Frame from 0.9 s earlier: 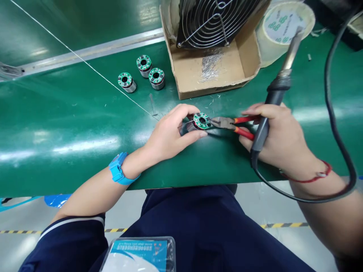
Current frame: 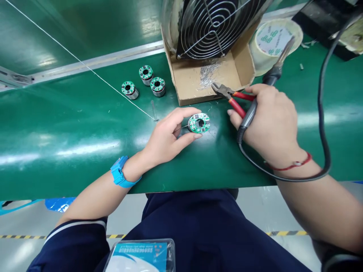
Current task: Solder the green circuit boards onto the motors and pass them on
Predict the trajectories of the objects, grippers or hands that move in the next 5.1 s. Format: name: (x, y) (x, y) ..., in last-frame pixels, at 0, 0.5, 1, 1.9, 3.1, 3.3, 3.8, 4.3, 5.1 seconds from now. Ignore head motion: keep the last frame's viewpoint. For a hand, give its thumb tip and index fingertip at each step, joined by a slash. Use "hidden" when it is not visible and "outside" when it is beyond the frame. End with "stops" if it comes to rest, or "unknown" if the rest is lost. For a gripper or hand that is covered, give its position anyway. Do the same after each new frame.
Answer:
soldering iron: (267, 85) (278, 98) (272, 96) (259, 125) (241, 135) (243, 128) (213, 135) (260, 154) (257, 145)
thin solder wire: (99, 77) (37, 50) (42, 67) (74, 79) (87, 87) (85, 83) (82, 77) (96, 67) (100, 88)
motor with green circuit board: (198, 123) (101, 9) outside stops
motor with green circuit board: (129, 90) (129, 90) (127, 92) (200, 142) (204, 152) (202, 145) (195, 131) stops
left hand: (199, 134)/(200, 115) (121, 38)/(117, 30) (126, 89)/(122, 74) (208, 157)/(210, 132) (214, 168)/(213, 142) (210, 159)/(210, 136) (177, 129)/(179, 128) (175, 132)/(183, 135) (189, 138)/(198, 124)
right hand: (227, 112)/(244, 92) (256, 94)/(267, 71) (252, 94)/(259, 70) (219, 134)/(226, 95) (215, 136)/(205, 117) (213, 135)/(212, 106) (204, 136)/(190, 116) (239, 150)/(239, 142) (240, 141)/(241, 136)

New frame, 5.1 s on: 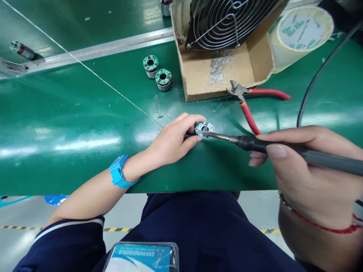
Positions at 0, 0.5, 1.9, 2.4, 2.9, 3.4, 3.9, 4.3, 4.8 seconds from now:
soldering iron: (278, 149) (324, 82) (276, 83) (292, 98) (286, 91) (274, 95) (277, 96) (313, 122) (271, 128)
red-handled cutting pliers: (247, 97) (247, 97) (241, 90) (245, 95) stops
thin solder wire: (99, 78) (95, 73) outside (15, 30) outside outside (47, 58) (52, 61) (68, 62)
motor with green circuit board: (203, 130) (202, 130) hidden outside outside stops
motor with green circuit board: (166, 7) (166, 7) (166, 7) (166, 7) outside outside (112, 86) (168, 119) (218, 147)
motor with green circuit board: hidden hidden hidden outside outside outside (139, 81) stops
left hand: (195, 137)/(206, 122) (197, 139)/(205, 116) (149, 62)/(137, 50) (89, 28)/(70, 14) (142, 22)/(136, 15) (149, 19)/(141, 12) (136, 98)/(131, 80) (176, 131)/(175, 111) (224, 165)/(220, 137)
right hand: (257, 143)/(258, 137) (296, 85)/(301, 60) (237, 110)/(254, 89) (273, 85)/(271, 71) (272, 85)/(269, 70) (262, 87)/(267, 69) (266, 87)/(272, 69) (277, 117)/(288, 83) (225, 132)/(227, 95)

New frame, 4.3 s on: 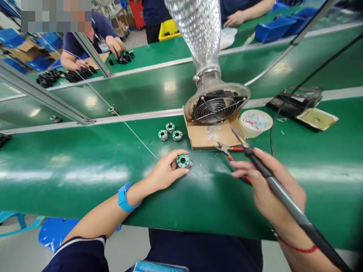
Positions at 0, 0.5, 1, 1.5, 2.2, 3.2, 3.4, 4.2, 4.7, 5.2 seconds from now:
soldering iron: (267, 174) (242, 175) (235, 176) (217, 173) (206, 177) (254, 197) (252, 197) (248, 190) (274, 152) (268, 161)
red-handled cutting pliers: (230, 152) (230, 152) (230, 152) (230, 152) (230, 152) (230, 152) (230, 152) (230, 152) (230, 152) (240, 168)
thin solder wire: (128, 127) (140, 132) (144, 131) (135, 132) (136, 119) (161, 121) (157, 125) (143, 134) (146, 131) (147, 134)
motor with green circuit board: (183, 162) (213, 183) (213, 183) (207, 171) (200, 172) (204, 170) (204, 170) (204, 171) (203, 170) (202, 173)
left hand: (187, 170)/(186, 156) (221, 199)/(218, 178) (222, 199)/(215, 180) (195, 174)/(197, 164) (198, 174)/(203, 171) (189, 169)/(198, 162) (191, 169)/(200, 162) (200, 175)/(207, 165) (201, 177)/(207, 161) (209, 183)/(204, 170)
right hand: (247, 168)/(249, 150) (217, 174)/(215, 153) (215, 175)/(211, 159) (208, 176)/(204, 161) (207, 176)/(200, 165) (236, 192)/(238, 183) (236, 193)/(236, 184) (237, 185)/(238, 180) (261, 153)/(262, 136) (248, 181)/(254, 161)

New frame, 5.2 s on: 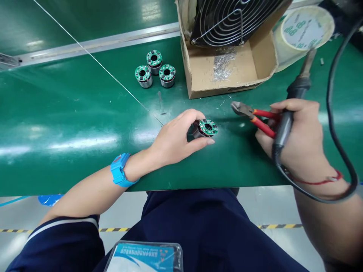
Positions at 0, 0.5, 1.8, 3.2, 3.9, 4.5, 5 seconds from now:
soldering iron: (292, 102) (275, 125) (303, 92) (281, 121) (279, 127) (264, 135) (246, 137)
red-handled cutting pliers: (254, 116) (235, 135) (280, 79) stops
thin solder wire: (105, 70) (105, 70) outside (76, 60) (92, 65) (68, 29) (62, 6)
motor with green circuit board: (206, 128) (206, 129) (95, 6) hidden hidden hidden hidden
motor with green circuit board: (143, 76) (143, 76) (143, 76) (219, 143) (221, 146) (207, 131) (208, 128)
left hand: (209, 140)/(204, 124) (206, 139)/(202, 124) (114, 28)/(95, 8) (220, 158)/(228, 129) (224, 162)/(228, 133) (210, 144)/(209, 125) (201, 132)/(209, 124)
right hand: (253, 132)/(269, 106) (250, 142)/(252, 128) (277, 91)/(303, 52) (232, 127)/(232, 90) (234, 134)/(237, 103) (229, 134)/(238, 106) (212, 138)/(225, 112)

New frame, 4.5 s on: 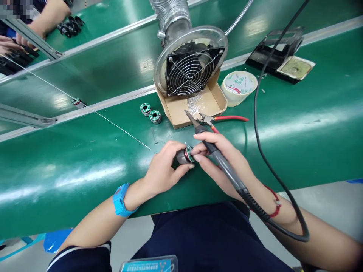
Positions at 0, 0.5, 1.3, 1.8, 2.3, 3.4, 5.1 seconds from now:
soldering iron: (217, 155) (208, 157) (219, 141) (213, 145) (211, 144) (239, 153) hidden
thin solder wire: (99, 115) (97, 106) (100, 120) (106, 123) (106, 124) (104, 114) (114, 117)
motor with green circuit board: (186, 155) (186, 153) (191, 158) (193, 162) (190, 158) (187, 147) (185, 147)
left hand: (192, 165)/(187, 151) (184, 155)/(186, 150) (195, 168)/(199, 150) (195, 172)/(200, 157) (193, 169)/(195, 151) (172, 150)/(175, 153) (186, 155)/(188, 137)
right hand: (199, 156)/(195, 139) (189, 160)/(191, 142) (196, 148)/(190, 127) (192, 151)/(186, 134) (190, 151)/(186, 129) (223, 153)/(222, 140) unknown

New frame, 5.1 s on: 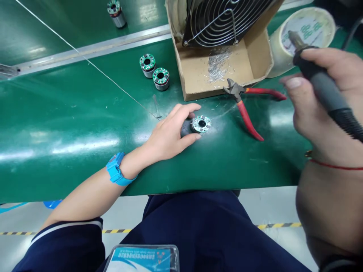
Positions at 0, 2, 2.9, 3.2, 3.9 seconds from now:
soldering iron: hidden hidden (301, 98) (287, 129) (267, 128)
thin solder wire: (94, 66) (16, 27) (55, 58) (95, 91) (79, 85)
motor with green circuit board: (200, 125) outside stops
motor with green circuit board: (116, 13) (115, 28) (149, 113) (198, 136) (223, 153)
left hand: (194, 135)/(202, 111) (118, 25)/(108, 15) (151, 120)/(152, 106) (200, 148)/(200, 129) (223, 170)/(222, 142)

